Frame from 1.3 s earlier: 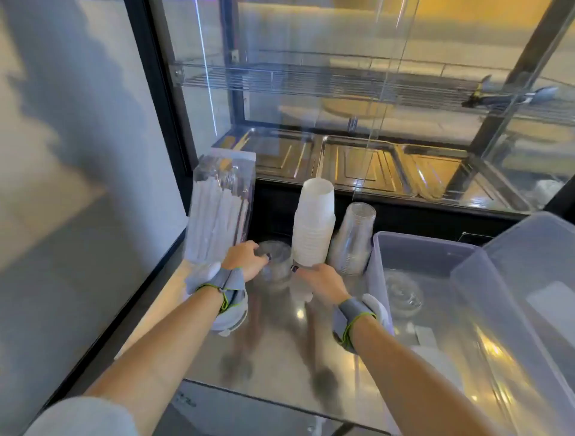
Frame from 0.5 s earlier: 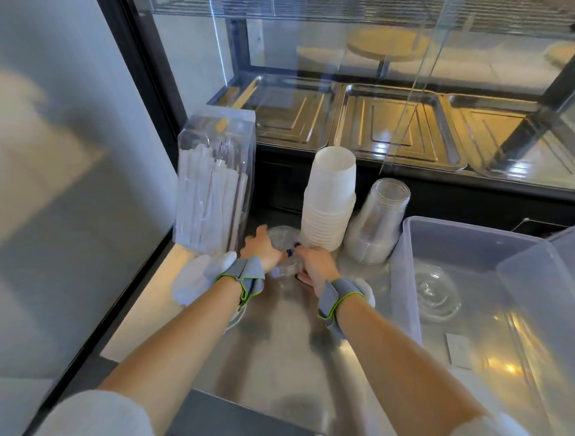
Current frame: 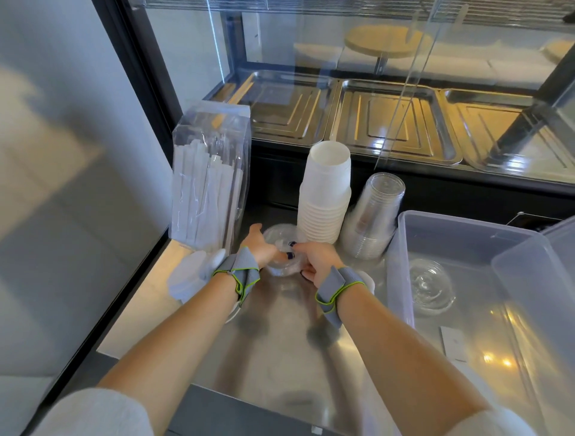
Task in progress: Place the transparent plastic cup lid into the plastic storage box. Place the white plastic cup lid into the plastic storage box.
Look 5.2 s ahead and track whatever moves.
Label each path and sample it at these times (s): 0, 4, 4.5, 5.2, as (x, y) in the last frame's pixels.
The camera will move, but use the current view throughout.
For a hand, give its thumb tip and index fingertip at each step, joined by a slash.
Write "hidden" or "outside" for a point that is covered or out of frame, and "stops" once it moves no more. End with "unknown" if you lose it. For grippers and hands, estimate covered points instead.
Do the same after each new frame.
stack of transparent cup lids: (284, 248) (445, 271) (439, 272) (439, 272)
left hand: (287, 250)/(256, 224) (439, 279)/(427, 276) (385, 256)/(403, 261) (167, 271)/(168, 282)
right hand: (289, 247)/(296, 252) (472, 243)/(464, 238) (415, 205)/(408, 204) (229, 257)/(232, 269)

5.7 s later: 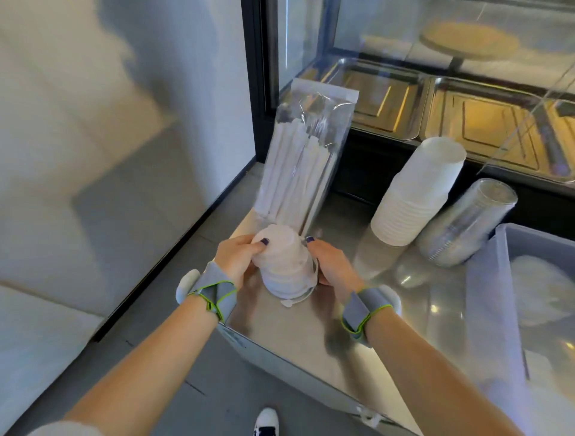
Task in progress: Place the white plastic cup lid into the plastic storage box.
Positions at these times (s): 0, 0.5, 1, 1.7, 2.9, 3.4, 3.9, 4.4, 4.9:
stack of white cup lids: (285, 262) (285, 259) (291, 270) (292, 269) (520, 257) outside outside outside outside
left hand: (267, 243)/(267, 233) (267, 238)/(263, 224) (280, 253)/(274, 240) (280, 259)/(279, 248) (461, 208)/(475, 212) outside (554, 425)/outside (560, 414)/outside (555, 400)/outside
right hand: (306, 244)/(303, 248) (297, 235)/(291, 240) (308, 251)/(302, 259) (301, 255)/(313, 262) unknown

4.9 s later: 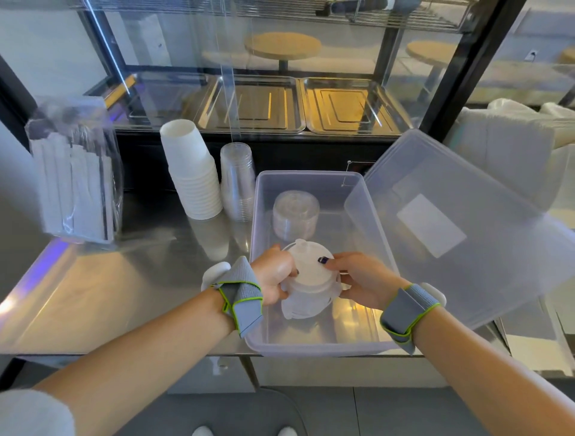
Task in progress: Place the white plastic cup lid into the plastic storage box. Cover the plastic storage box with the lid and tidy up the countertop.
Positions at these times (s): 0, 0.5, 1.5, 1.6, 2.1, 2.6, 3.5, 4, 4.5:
stack of white cup lids: (310, 271) (308, 270) (342, 277) (342, 277) (342, 277) (342, 277) hidden hidden hidden
translucent storage box lid: (442, 229) (442, 229) (435, 235) (435, 236) (421, 249) (377, 250) (319, 254) (322, 259) (328, 271)
left hand: (287, 278)/(299, 257) (290, 266)/(285, 234) (423, 204)/(428, 198) (429, 206)/(442, 199) (486, 167)/(453, 180) (376, 192)/(391, 183) (263, 210)/(251, 225) (262, 180)/(251, 208) (265, 171)/(253, 192)
right hand: (319, 263)/(317, 263) (318, 258)/(321, 259) (511, 205)/(528, 191) (509, 208)/(525, 202) (470, 208)/(467, 207) (460, 206)/(455, 224) (380, 217)/(378, 227) (369, 181)/(372, 192) (359, 166)/(357, 177)

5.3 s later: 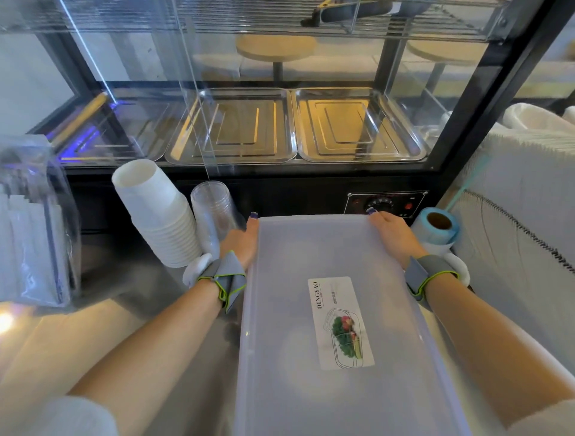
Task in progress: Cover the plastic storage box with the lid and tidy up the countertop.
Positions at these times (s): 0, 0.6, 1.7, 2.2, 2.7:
translucent plastic storage box: (334, 337) (334, 337) (335, 345) (333, 347) (333, 354)
left hand: (255, 213)/(246, 238) (248, 263)/(248, 281) (245, 308)/(240, 317) (251, 333)/(248, 350) (255, 370)/(244, 406)
right hand: (369, 208)/(363, 221) (391, 252)/(395, 274) (414, 302)/(415, 334) (422, 330)/(434, 376) (428, 361)/(435, 407)

